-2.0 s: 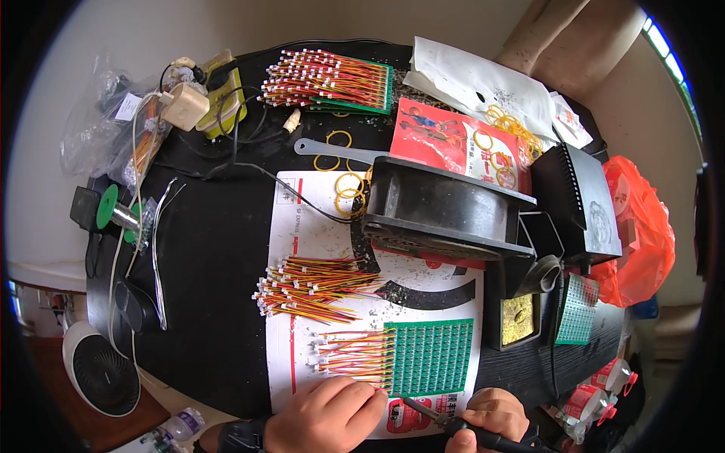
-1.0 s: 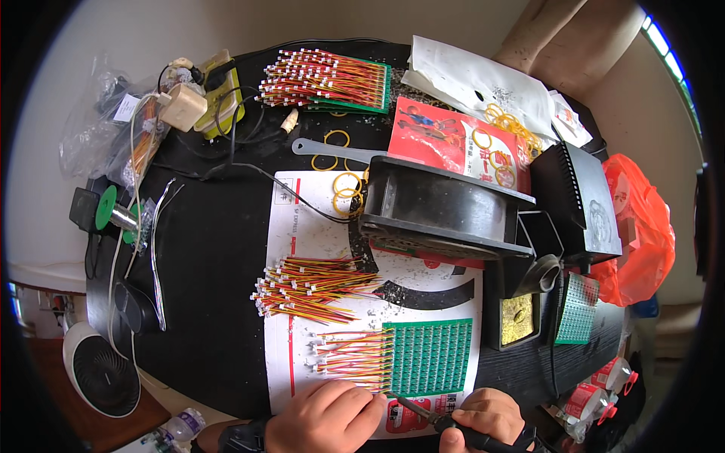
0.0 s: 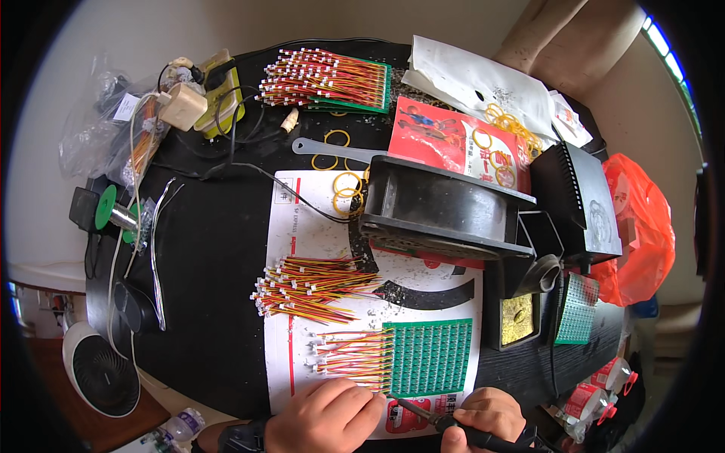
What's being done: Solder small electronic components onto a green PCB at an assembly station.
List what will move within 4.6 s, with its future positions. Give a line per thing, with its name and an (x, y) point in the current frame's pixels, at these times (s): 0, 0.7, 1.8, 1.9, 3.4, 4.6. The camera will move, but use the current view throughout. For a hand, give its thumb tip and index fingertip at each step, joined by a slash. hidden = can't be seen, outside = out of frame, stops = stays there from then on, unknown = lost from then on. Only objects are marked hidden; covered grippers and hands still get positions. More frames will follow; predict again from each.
black soldering iron: (459, 430) (467, 432) (467, 430) (466, 430) (469, 429) (567, 361)
red and yellow wire with white connector: hidden hidden hidden hidden (289, 365) (396, 389)
left hand: (370, 408)/(377, 400) (371, 409)/(376, 400) (282, 322)/(283, 309) (280, 320)/(281, 308) (290, 349)/(286, 345) (376, 384)/(385, 373)
right hand: (448, 425)/(461, 418) (455, 434)/(467, 424) (459, 428)/(472, 421) (459, 427)/(472, 421) (463, 427)/(472, 419) (551, 387)/(584, 355)

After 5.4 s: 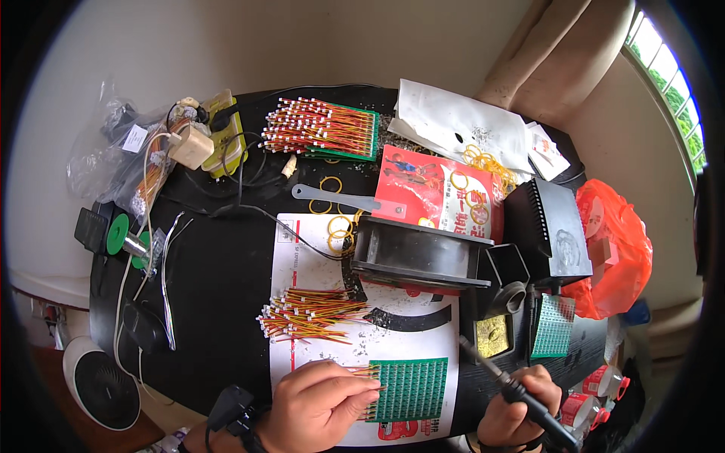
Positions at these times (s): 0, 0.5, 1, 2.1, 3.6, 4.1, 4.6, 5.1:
black soldering iron: (520, 396) (480, 412) (465, 412) (454, 408) (457, 412) (455, 411) (450, 410) (456, 412)
red and yellow wire with white connector: (368, 387) (383, 384) (376, 376) stops
right hand: (515, 405)/(537, 372) (472, 423)/(485, 394) (459, 421)/(474, 396) (444, 411)/(446, 407) (446, 415)/(460, 401) (446, 414)/(460, 399) (441, 412)/(450, 402) (447, 413)/(460, 401)

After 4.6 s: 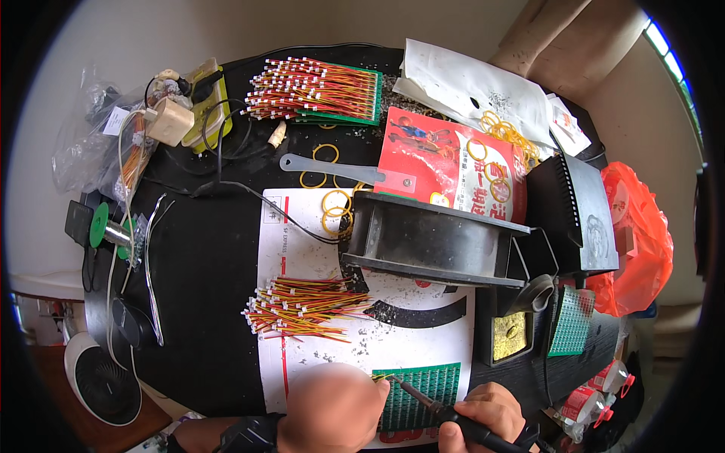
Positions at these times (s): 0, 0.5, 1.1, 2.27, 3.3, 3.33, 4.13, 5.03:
black soldering iron: (459, 419) (465, 423) (459, 418) (463, 421) (474, 424) (474, 425) (478, 424) (482, 423)
red and yellow wire with white connector: (378, 377) (378, 377) (378, 375) (379, 375) (361, 376) (361, 376) hidden hidden
red and yellow wire with white connector: hidden hidden hidden hidden (291, 302) (291, 302) (355, 371) (348, 384)
left hand: (373, 395)/(382, 389) (373, 394)/(382, 388) (372, 393)/(381, 386) (371, 396)/(381, 386) (272, 319)/(275, 310) (272, 318)/(275, 308) (336, 373)/(339, 369) (354, 391)/(347, 381)
right hand: (448, 420)/(459, 411) (454, 423)/(471, 411) (453, 415)/(452, 417) (458, 422)/(474, 409) (465, 423)/(480, 410) (465, 423)/(479, 410) (471, 422)/(485, 409) (476, 425)/(490, 407)

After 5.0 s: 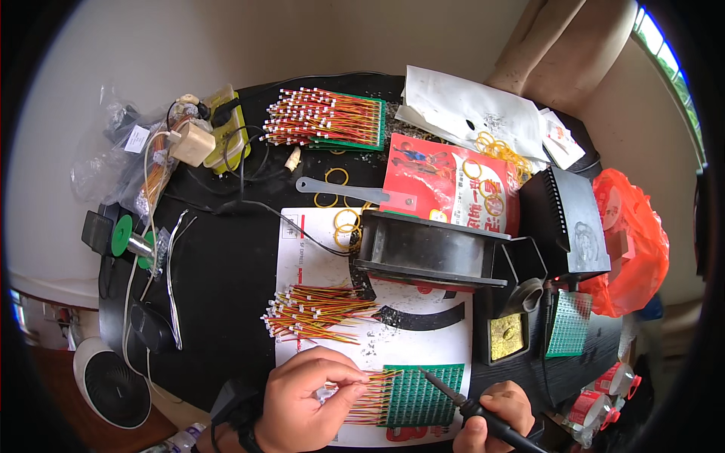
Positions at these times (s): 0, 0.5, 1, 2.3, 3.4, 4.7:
black soldering iron: (481, 416) (569, 365) (510, 407) (463, 416) stops
red and yellow wire with white connector: (357, 383) (375, 385) (382, 378) (389, 376) stops
left hand: (362, 389)/(357, 379) (373, 392)/(364, 386) (374, 396)/(382, 386) (384, 393)/(397, 381) (383, 393)/(393, 385) (383, 394)/(390, 389)
right hand: (475, 418)/(488, 401) (535, 383)/(566, 363) (501, 421)/(519, 383) (453, 411)/(448, 415) (454, 421)/(470, 409) (462, 414)/(467, 410)

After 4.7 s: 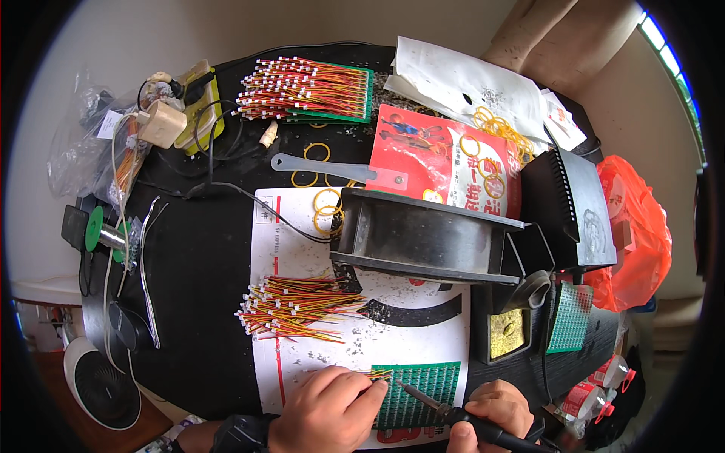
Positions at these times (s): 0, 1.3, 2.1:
red and yellow wire with white connector: (377, 377) (376, 378) (356, 374)
left hand: (372, 395)/(379, 390) (372, 396)/(379, 389) (261, 347)/(257, 339)
right hand: (458, 418)/(465, 417) (456, 426)/(473, 416) (472, 419)/(483, 406)

